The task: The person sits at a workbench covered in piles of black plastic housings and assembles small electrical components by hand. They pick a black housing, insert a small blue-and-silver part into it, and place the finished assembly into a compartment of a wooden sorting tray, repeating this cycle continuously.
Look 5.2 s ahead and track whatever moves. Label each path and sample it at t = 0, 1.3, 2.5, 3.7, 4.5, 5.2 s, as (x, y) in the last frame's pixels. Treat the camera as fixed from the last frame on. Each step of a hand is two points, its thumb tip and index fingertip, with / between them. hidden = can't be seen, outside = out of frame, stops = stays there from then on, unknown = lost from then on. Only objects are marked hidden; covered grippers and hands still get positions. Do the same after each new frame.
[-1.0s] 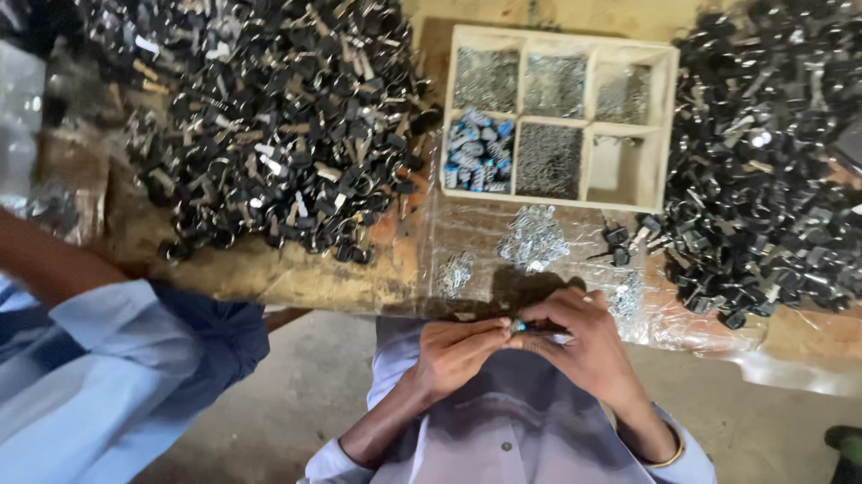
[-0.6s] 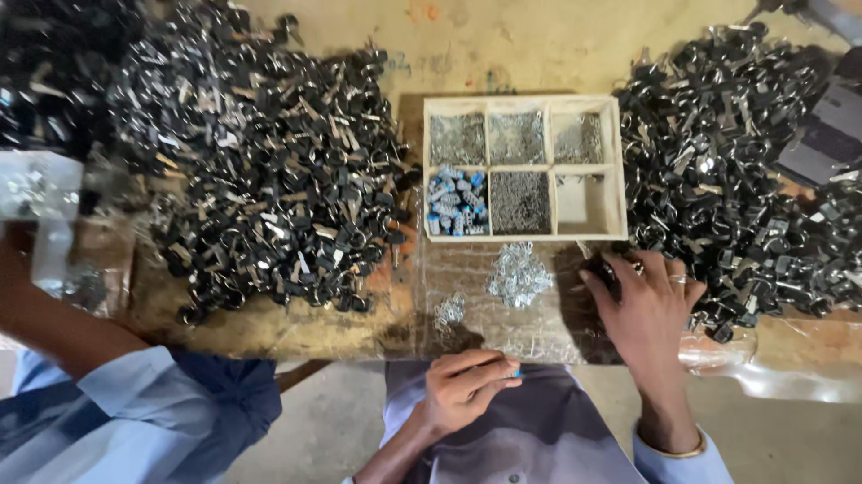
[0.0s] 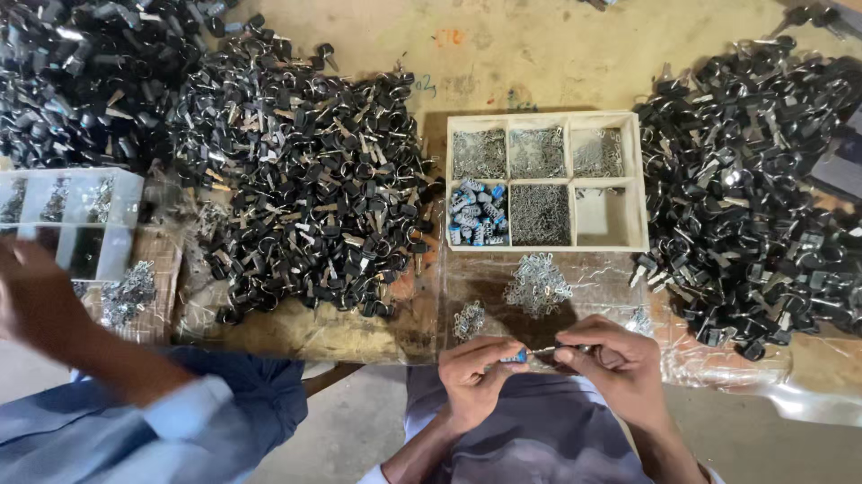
blue and silver lock cylinder: hidden hidden hidden (513, 182) (516, 195) (516, 202)
left hand: (519, 360)/(515, 347) (513, 285)/(514, 260) (501, 182)/(496, 168) (507, 196)/(507, 174) (518, 207)/(511, 187) (518, 212)/(514, 194)
right hand: (566, 360)/(562, 338) (682, 241)/(695, 232) (621, 273)/(613, 254) (542, 178)/(539, 168) (531, 190)/(529, 177) (555, 211)/(527, 186)

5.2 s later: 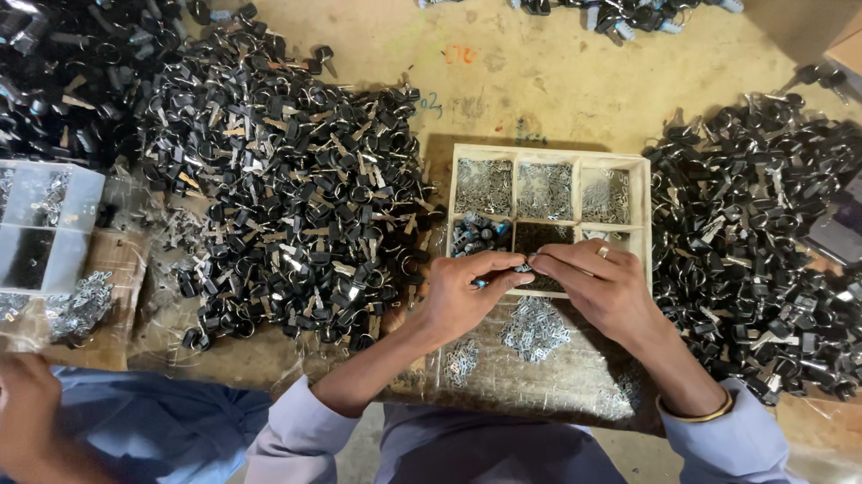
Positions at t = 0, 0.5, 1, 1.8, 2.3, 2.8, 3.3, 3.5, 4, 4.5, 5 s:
right hand: (563, 282)/(538, 257) (545, 269)/(540, 255) (541, 268)/(528, 259) (540, 267)/(536, 250) (541, 267)/(536, 254) (545, 265)/(538, 255) (542, 265)/(536, 253) (541, 267)/(532, 253) (545, 270)/(539, 260) (537, 272)/(529, 260) (555, 256)/(552, 245)

